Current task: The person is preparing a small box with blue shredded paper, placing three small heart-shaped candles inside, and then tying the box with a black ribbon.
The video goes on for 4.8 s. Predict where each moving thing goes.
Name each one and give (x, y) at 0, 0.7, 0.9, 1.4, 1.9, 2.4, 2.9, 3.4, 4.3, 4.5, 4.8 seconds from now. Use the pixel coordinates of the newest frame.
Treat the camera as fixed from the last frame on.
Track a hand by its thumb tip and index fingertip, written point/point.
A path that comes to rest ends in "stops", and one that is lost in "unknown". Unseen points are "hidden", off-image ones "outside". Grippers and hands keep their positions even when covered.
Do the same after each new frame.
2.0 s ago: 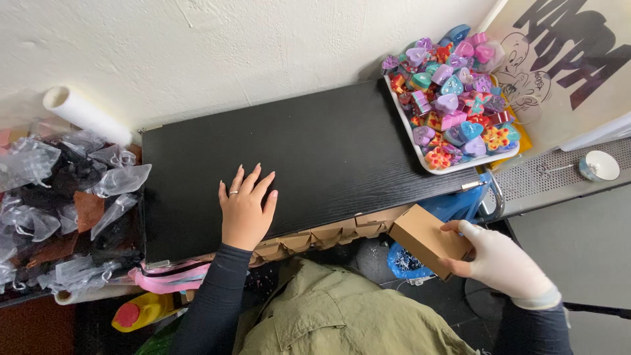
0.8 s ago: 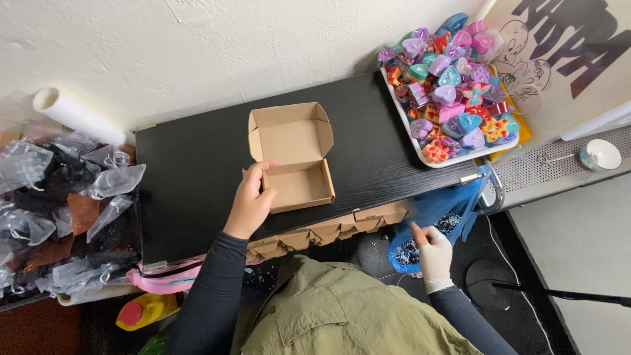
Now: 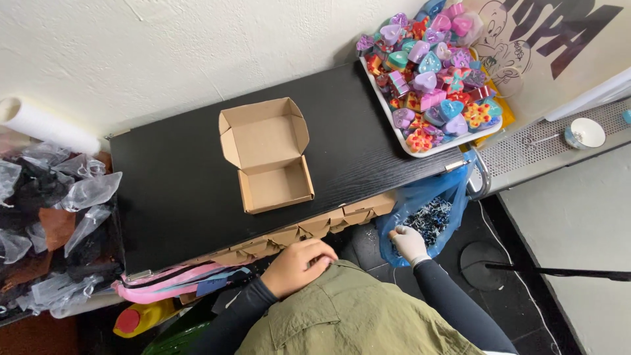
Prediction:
bunch of blue and white shredded paper: hidden hidden hidden (406, 234) (382, 235) (431, 207) (428, 211) (387, 228) (443, 196) (483, 193) (432, 205)
left hand: (326, 259)/(331, 256) (367, 253)/(373, 240) (372, 251)/(377, 229) (372, 251)/(379, 226) (382, 250)/(371, 238) (384, 249)/(367, 245) (386, 256)/(381, 218) (378, 244)/(379, 239) (378, 247)/(377, 240) (377, 247)/(378, 239) (377, 250)/(385, 241)
right hand: (390, 232)/(391, 232) (407, 228)/(413, 227) (428, 215)/(445, 199) (406, 239)/(411, 228) (393, 229)/(387, 222) (439, 193)/(435, 198) (452, 201)/(420, 212) (382, 235)/(382, 224) (441, 191)/(434, 202) (475, 185)/(468, 193) (459, 184)/(433, 203)

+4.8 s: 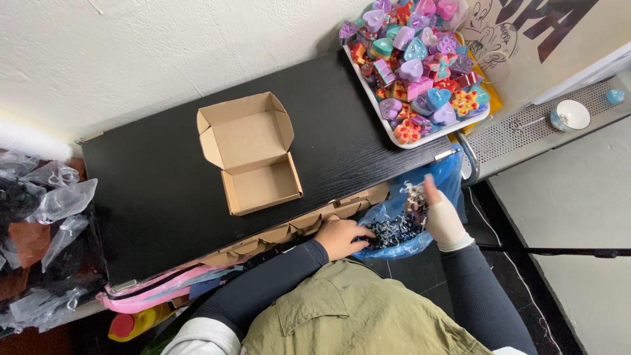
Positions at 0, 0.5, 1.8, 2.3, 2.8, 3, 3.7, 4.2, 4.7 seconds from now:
bunch of blue and white shredded paper: (416, 199) (384, 218) (419, 200) (494, 181) (403, 221) (386, 227) (299, 215) (282, 202) (278, 213)
blue plastic bag: (404, 212) (420, 202) (405, 209) (408, 208) (406, 209) (405, 202) stops
left hand: (365, 247)/(373, 237) (375, 242)/(369, 230) (367, 237)/(365, 233) (362, 241)/(359, 232) (361, 242)/(364, 238) (368, 232)/(367, 233) (289, 197)/(301, 201) (269, 208)/(288, 194) (257, 192)/(290, 175)
right hand: (441, 176)/(417, 197) (391, 205)/(388, 211) (424, 184)/(415, 188) (545, 168)/(513, 180) (429, 188)/(426, 212) (409, 189)/(398, 182) (300, 244)/(290, 235) (265, 248)/(242, 224) (263, 277)/(235, 256)

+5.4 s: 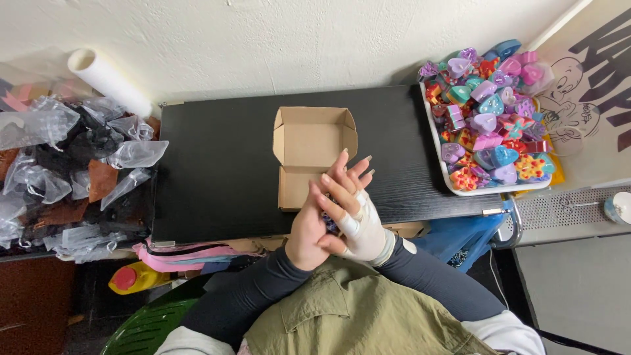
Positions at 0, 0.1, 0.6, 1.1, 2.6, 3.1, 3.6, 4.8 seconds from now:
small cardboard box: (314, 158) (314, 158) (314, 158) (314, 158) (339, 173) stops
bunch of blue and white shredded paper: (330, 222) (332, 210) (372, 189) (315, 182) (339, 195) (335, 198) (340, 196) (350, 191)
left hand: (309, 178)/(348, 151) (300, 179)/(347, 158) (307, 178)/(328, 165) (321, 162)/(326, 160) (344, 238)/(322, 213) (334, 223)/(320, 203) (333, 228)/(322, 204) (328, 227)/(313, 187)
right hand: (318, 240)/(318, 201) (326, 208)/(320, 188) (377, 166)/(370, 155) (340, 215)/(350, 174) (345, 242)/(349, 215) (347, 236)/(346, 202) (350, 227)/(360, 202) (549, 92)/(551, 95)

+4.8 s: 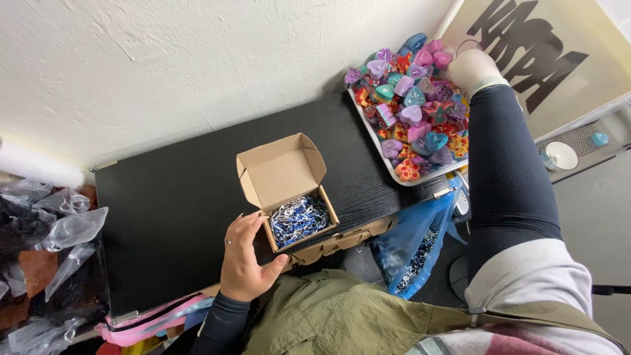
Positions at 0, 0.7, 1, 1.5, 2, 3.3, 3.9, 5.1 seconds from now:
white tissue: (452, 49) (459, 53) (465, 54) (497, 145) (476, 150) (359, 223) (315, 224) (323, 229)
yellow and red flower candle: (458, 146) (458, 146) (458, 146) (458, 146) (459, 142) (321, 250) (331, 256) (325, 252)
left hand: (286, 254)/(259, 219) (287, 248)/(263, 217) (288, 246)/(265, 216) (286, 244)/(285, 222) (286, 243)/(286, 228) (322, 271)/(320, 220) (330, 272)/(334, 241) (333, 262)/(326, 236)
right hand: (458, 70)/(461, 72) (476, 59)/(478, 65) (485, 65)/(488, 55) (541, 111)/(530, 94) (454, 163)/(464, 127) (364, 247)/(360, 191) (346, 248)/(326, 217) (338, 251)/(344, 229)

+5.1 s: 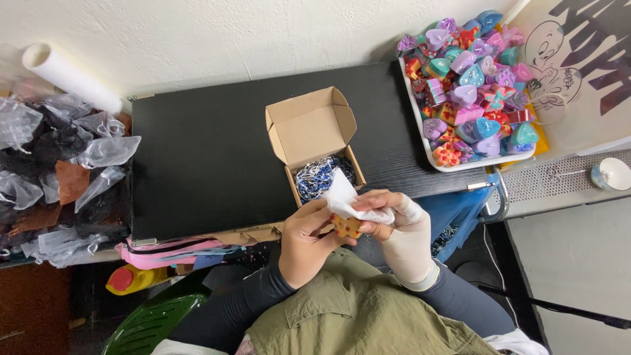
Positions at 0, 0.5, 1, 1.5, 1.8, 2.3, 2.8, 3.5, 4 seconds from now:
white tissue: (350, 201) (364, 210) (373, 257) (383, 214) (366, 232) (365, 215) (366, 212) (338, 211) (368, 207)
yellow and red flower candle: (346, 225) (343, 225) (336, 217) (338, 230) (335, 222) (337, 232) (334, 227) (315, 209) (301, 197)
left hand: (353, 236)/(351, 209) (360, 248)/(348, 204) (346, 244)/(339, 200) (348, 252)/(345, 214) (342, 235)/(342, 214) (347, 261)/(344, 212) (345, 257)/(344, 214) (332, 246)/(329, 220) (261, 201)/(309, 192)
right hand: (361, 226)/(372, 205) (360, 236)/(367, 208) (380, 252)/(383, 234) (386, 218)/(393, 206) (363, 242)/(359, 228) (368, 227)/(366, 217) (371, 229)/(370, 218) (346, 237)/(342, 226) (372, 221)/(367, 204)

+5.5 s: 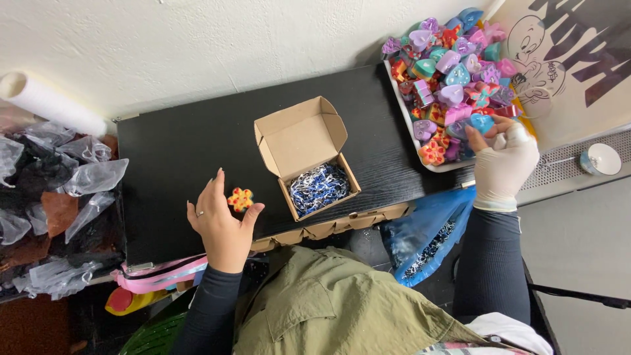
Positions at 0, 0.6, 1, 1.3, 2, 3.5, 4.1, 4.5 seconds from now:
white tissue: (505, 139) (377, 230) (364, 202) (358, 219) (343, 233) (450, 187) (521, 137) (471, 179)
blue heart candle: (481, 123) (340, 229) (339, 241) (332, 239) (299, 210) (221, 223) (230, 205) (227, 204)
teal heart candle: (497, 134) (497, 134) (497, 134) (497, 134) (497, 134) (497, 134) (510, 123) (446, 156)
left hand: (263, 203)/(220, 174) (335, 236)/(342, 205) (333, 242)/(333, 224) (324, 239)/(322, 210) (306, 224)/(296, 193) (233, 229)/(213, 217) (244, 210)/(220, 200) (278, 222)/(263, 194)
right hand: (467, 130)/(489, 132) (339, 254)/(363, 235) (366, 219)/(388, 200) (346, 244)/(364, 214) (343, 243)/(343, 236) (447, 165)/(440, 180) (499, 131)/(529, 112) (443, 171)/(470, 144)

